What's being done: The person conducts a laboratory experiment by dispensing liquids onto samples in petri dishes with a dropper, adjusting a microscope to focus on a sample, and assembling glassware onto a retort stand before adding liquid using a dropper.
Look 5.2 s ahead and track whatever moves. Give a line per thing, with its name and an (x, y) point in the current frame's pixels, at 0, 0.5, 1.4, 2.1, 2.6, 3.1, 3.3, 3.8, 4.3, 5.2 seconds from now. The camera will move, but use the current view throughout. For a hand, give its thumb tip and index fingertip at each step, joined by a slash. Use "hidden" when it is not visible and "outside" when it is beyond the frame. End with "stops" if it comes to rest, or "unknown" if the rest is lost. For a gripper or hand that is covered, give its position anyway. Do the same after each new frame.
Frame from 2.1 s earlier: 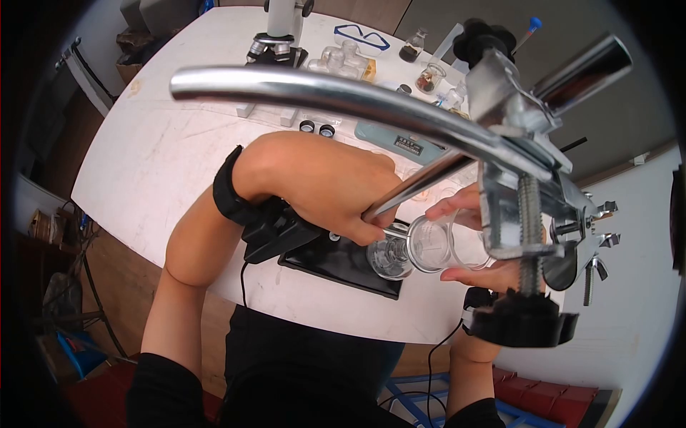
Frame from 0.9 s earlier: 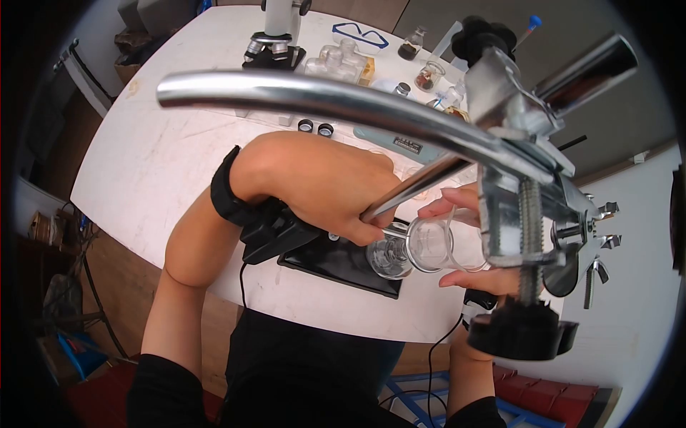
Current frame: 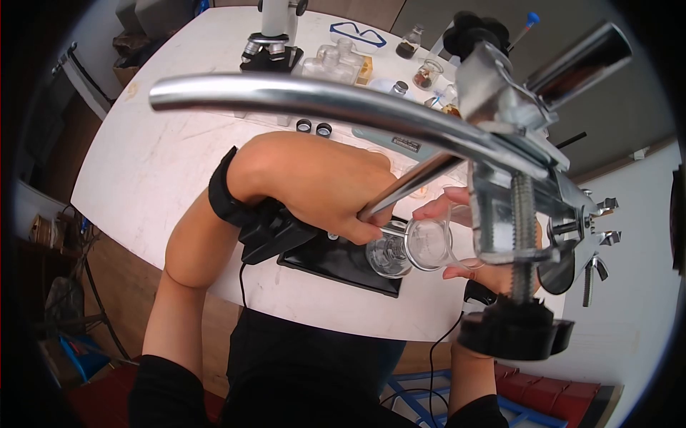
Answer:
left hand: (375, 234)/(349, 221) (375, 235)/(358, 225) (375, 234)/(356, 223) (373, 236)/(364, 224) (366, 238)/(358, 224) unknown
right hand: (436, 281)/(452, 186) (435, 289)/(452, 175) (460, 263)/(469, 164) (520, 221)/(510, 142) (565, 193)/(542, 132) (528, 152)/(566, 140) (515, 152)/(551, 137) (494, 153)/(510, 138) (497, 150)/(508, 143) (515, 145)/(520, 145)

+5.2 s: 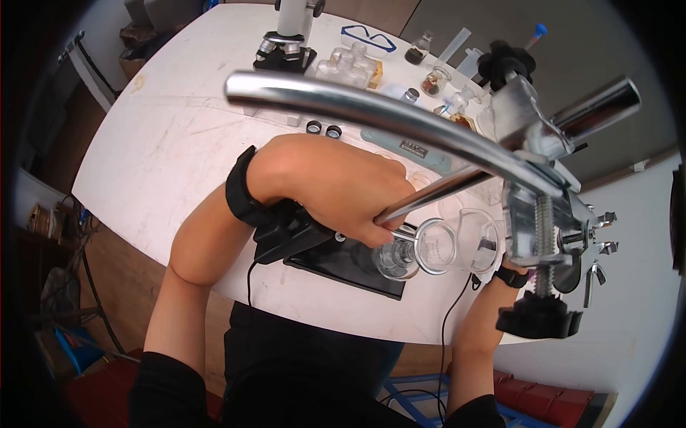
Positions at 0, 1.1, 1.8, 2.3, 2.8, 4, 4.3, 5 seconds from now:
glass test tube: hidden (649, 243) (665, 246) hidden (664, 195) (620, 211) (619, 215) (618, 218)
left hand: (384, 232)/(364, 218) (395, 234)/(383, 218) (397, 235)/(379, 217) (398, 245)/(380, 215) (396, 260)/(393, 213) (472, 355)/(557, 269) (467, 348)/(537, 251) (463, 346)/(528, 253)

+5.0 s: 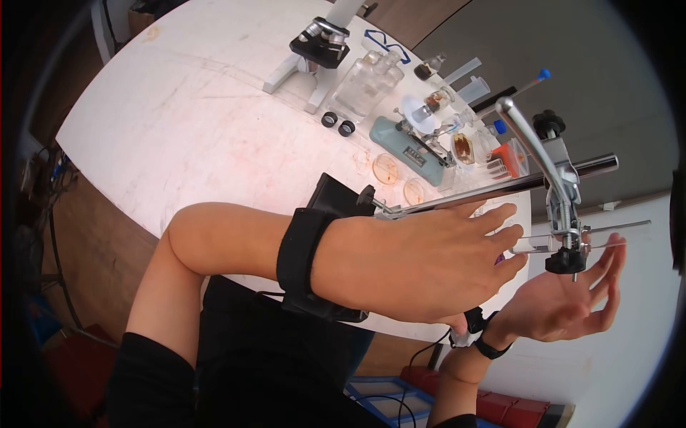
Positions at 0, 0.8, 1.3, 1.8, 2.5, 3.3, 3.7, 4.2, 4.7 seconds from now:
left hand: (459, 324)/(511, 256) (463, 318)/(511, 255) (461, 319)/(508, 257) (460, 321)/(506, 256) (458, 318)/(505, 257) (458, 314)/(505, 256) (450, 313)/(500, 267) (448, 312)/(492, 273) (461, 316)/(516, 294)
right hand: (594, 300)/(622, 268) (572, 266)/(585, 254) (572, 266)/(587, 256) (573, 261)/(586, 257) (570, 260)/(588, 257) (567, 262)/(589, 259) (569, 262)/(588, 259) (559, 276)/(599, 267) (577, 349)/(630, 328)

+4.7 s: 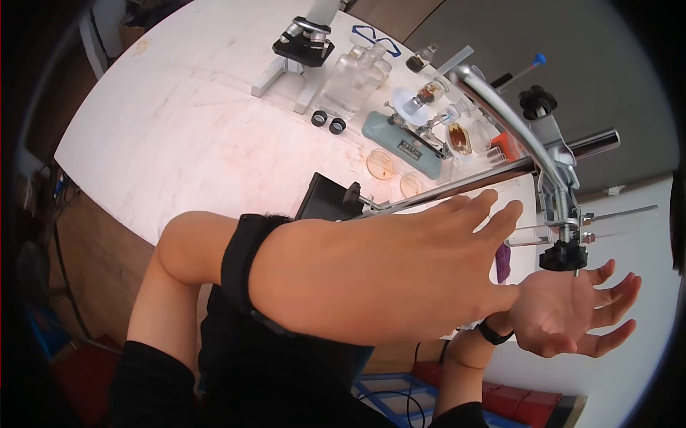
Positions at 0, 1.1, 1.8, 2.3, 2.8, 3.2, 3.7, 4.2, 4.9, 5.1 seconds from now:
left hand: (455, 316)/(513, 290) (370, 233)/(483, 70) (461, 267)/(528, 119) (441, 269)/(504, 135) (397, 312)/(521, 156) (415, 326)/(527, 165) (436, 323)/(522, 175) (432, 310)/(494, 175) (384, 295)/(415, 220) (392, 323)/(434, 260)
right hand: (581, 350)/(639, 324) (568, 316)/(626, 269) (534, 324)/(615, 270) (539, 330)/(615, 259) (521, 333)/(603, 263) (501, 316)/(567, 261) (494, 307)/(545, 249) (499, 308)/(555, 254) (594, 338)/(648, 286) (599, 331)/(646, 265)

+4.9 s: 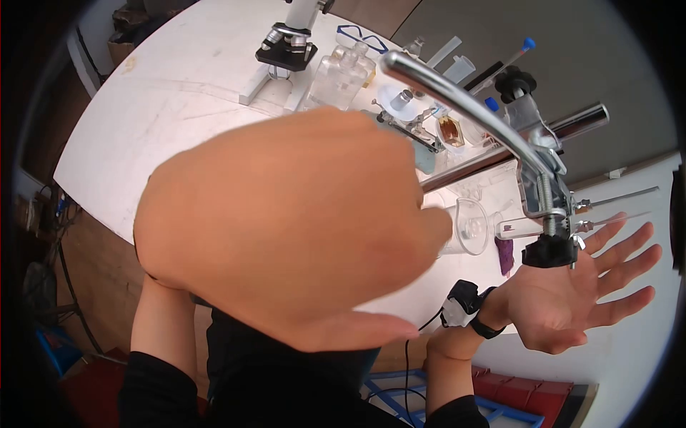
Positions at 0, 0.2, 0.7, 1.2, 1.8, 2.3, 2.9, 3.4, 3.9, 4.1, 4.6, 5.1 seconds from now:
left hand: (359, 306)/(387, 227) (372, 334)/(412, 268) (463, 314)/(520, 259) (458, 315)/(511, 249) (457, 308)/(501, 252) (454, 311)/(499, 255) (453, 309)/(496, 256) (453, 308)/(492, 258) (452, 307)/(485, 261) (453, 310)/(477, 265) (454, 318)/(473, 272) (451, 319)/(462, 278)
right hand: (597, 344)/(657, 281) (602, 336)/(654, 258) (602, 279)/(613, 216) (564, 267)/(596, 237) (572, 244)/(568, 259) (569, 248)/(571, 265) (567, 248)/(570, 267) (566, 248)/(571, 263) (564, 248)/(572, 266) (567, 251)/(574, 265) (563, 268)/(584, 279) (658, 235)/(634, 202)

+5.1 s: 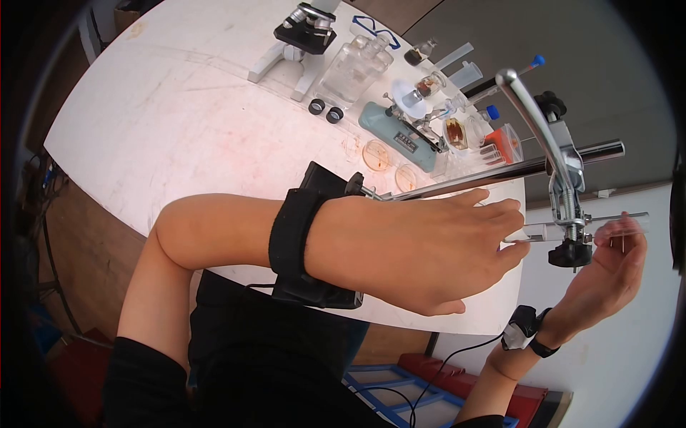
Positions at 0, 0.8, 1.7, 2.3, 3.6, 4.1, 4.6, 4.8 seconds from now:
glass test tube: (579, 228) (585, 229) (629, 233) (545, 185) hidden hidden hidden hidden
left hand: (459, 306)/(471, 269) (462, 305)/(488, 267) (449, 301)/(489, 260) (420, 256)/(448, 202) (481, 218)/(476, 184) (484, 221)/(478, 189) (473, 200)/(465, 170) (482, 206)/(472, 172)
right hand: (642, 248)/(622, 217) (632, 225)/(608, 210) unknown

